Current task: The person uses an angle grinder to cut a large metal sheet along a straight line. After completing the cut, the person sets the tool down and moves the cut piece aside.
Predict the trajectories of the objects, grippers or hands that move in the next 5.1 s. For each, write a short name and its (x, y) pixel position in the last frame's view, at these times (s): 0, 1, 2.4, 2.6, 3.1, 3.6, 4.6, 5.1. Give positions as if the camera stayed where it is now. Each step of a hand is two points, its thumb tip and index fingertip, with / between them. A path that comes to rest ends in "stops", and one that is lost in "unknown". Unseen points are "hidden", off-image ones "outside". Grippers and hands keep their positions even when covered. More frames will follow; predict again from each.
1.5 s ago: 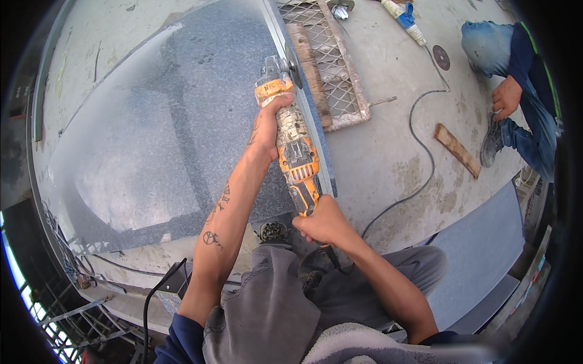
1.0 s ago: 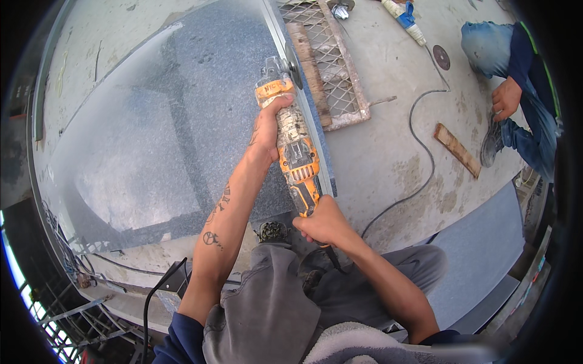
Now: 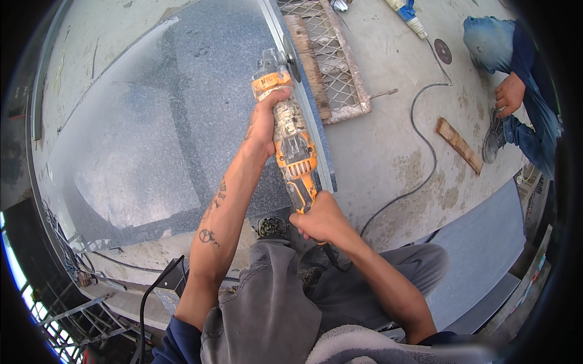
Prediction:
orange angle grinder: (291, 133) (295, 142) (298, 154) (298, 156) (299, 160) (300, 163) (287, 120) (295, 142)
left hand: (285, 90)/(293, 96) (290, 101)/(295, 105) (293, 114)/(300, 119) (293, 116)/(300, 121) (294, 119)/(302, 125) (295, 123)/(303, 128) (282, 78)/(291, 87) (290, 103)/(295, 107)
right hand: (297, 217)/(304, 222) (298, 224)/(307, 231) (300, 235)/(309, 240) (301, 237)/(309, 242) (302, 240)/(310, 244) (303, 245)/(310, 247) (294, 206)/(300, 212) (300, 226)/(307, 231)

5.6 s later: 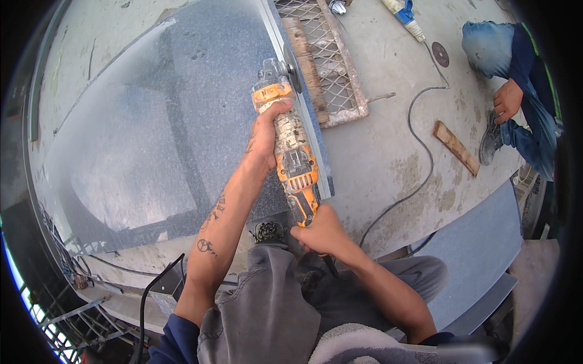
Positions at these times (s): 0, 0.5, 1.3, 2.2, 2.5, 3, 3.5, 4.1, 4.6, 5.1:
orange angle grinder: (292, 146) (294, 151) (285, 119) (293, 151) (287, 132) (286, 131) (288, 136) (293, 150) (293, 149) (296, 164)
left hand: (286, 103)/(293, 108) (287, 112)/(293, 116) (279, 76)/(285, 86) (286, 108)/(294, 113) (282, 89)/(290, 98) (283, 88)/(290, 94) (284, 94)/(290, 102) (287, 108)/(294, 115) (287, 105)/(294, 112) (292, 123)/(298, 129)
right hand: (297, 230)/(302, 234) (299, 235)/(307, 240) (289, 203)/(298, 211) (298, 232)/(303, 238) (293, 215)/(301, 222) (292, 215)/(298, 220) (294, 220)/(299, 225) (298, 233)/(305, 239) (297, 232)/(303, 237) (302, 242)/(308, 247)

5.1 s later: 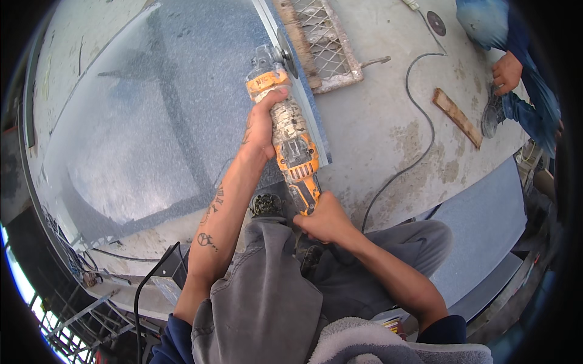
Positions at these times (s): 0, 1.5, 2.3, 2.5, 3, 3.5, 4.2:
orange angle grinder: (290, 131) (295, 145) (298, 153) (299, 155) (300, 160) (301, 164) (283, 113)
left hand: (282, 89)/(290, 97) (289, 105)/(295, 109) (292, 115)/(297, 118) (293, 118)/(298, 121) (294, 123)/(299, 127) (294, 128)/(300, 133) (275, 71)/(283, 79)
right hand: (300, 214)/(307, 219) (304, 226)/(310, 228) (303, 234)/(313, 231) (304, 236)/(314, 232) (304, 239)/(314, 233) (306, 243)/(313, 238) (294, 200)/(301, 205)

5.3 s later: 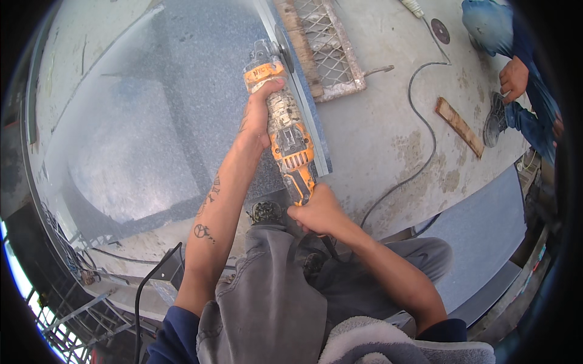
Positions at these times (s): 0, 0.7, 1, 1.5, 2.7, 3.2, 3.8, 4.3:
orange angle grinder: (287, 123) (287, 127) (293, 145) (297, 157) (293, 149) (297, 158) (295, 151) (298, 161)
left hand: (280, 83)/(289, 95) (280, 85)/(288, 95) (287, 101)/(295, 110) (289, 114)/(295, 119) (286, 108)/(295, 115) (291, 116)/(298, 122) (288, 110)/(297, 118) (291, 120)/(298, 124)
right hand: (295, 210)/(300, 215) (294, 215)/(301, 219) (299, 228)/(307, 231) (301, 237)/(308, 238) (299, 234)/(307, 235) (301, 239)/(308, 239) (301, 236)/(308, 237) (301, 242)/(310, 242)

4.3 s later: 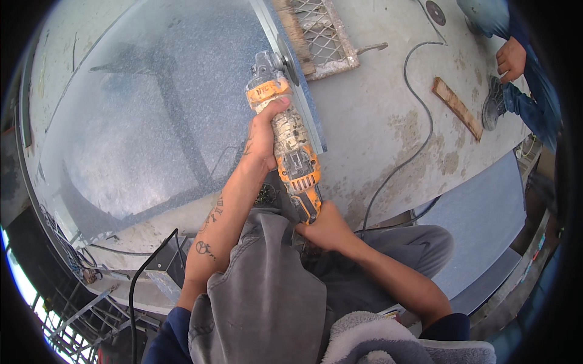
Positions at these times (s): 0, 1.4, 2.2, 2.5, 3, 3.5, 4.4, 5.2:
orange angle grinder: (291, 140) (291, 143) (297, 158) (298, 160) (298, 165) (299, 169) (301, 176) (294, 153)
left hand: (282, 98)/(290, 103) (282, 102)/(290, 108) (287, 121)/(292, 120) (290, 124)/(294, 123) (291, 128)/(296, 130) (293, 134)/(296, 130) (294, 142)/(299, 144) (286, 115)/(292, 114)
right hand: (297, 225)/(307, 224) (301, 224)/(307, 224) (303, 239)/(310, 235) (304, 240)/(311, 237) (305, 243)/(312, 240) (307, 246)/(314, 243) (308, 252)/(314, 248) (301, 236)/(311, 233)

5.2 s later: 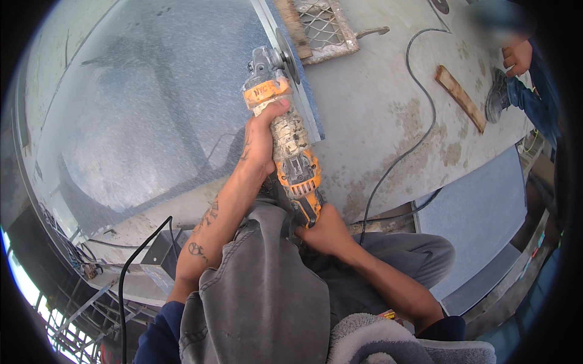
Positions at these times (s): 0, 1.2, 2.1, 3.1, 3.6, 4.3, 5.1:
orange angle grinder: (290, 141) (296, 161) (294, 145) (296, 158) (294, 151) (296, 159) (286, 142)
left hand: (281, 101)/(288, 100) (289, 124)/(293, 123) (285, 107)/(292, 112) (287, 117)/(293, 121) (285, 111)/(292, 116) (288, 119)/(294, 123) (274, 100)/(286, 103)
right hand: (298, 228)/(308, 224) (303, 240)/(309, 236) (301, 230)/(309, 224) (300, 237)/(310, 231) (300, 234)/(309, 231) (301, 239)/(309, 234) (298, 228)/(310, 225)

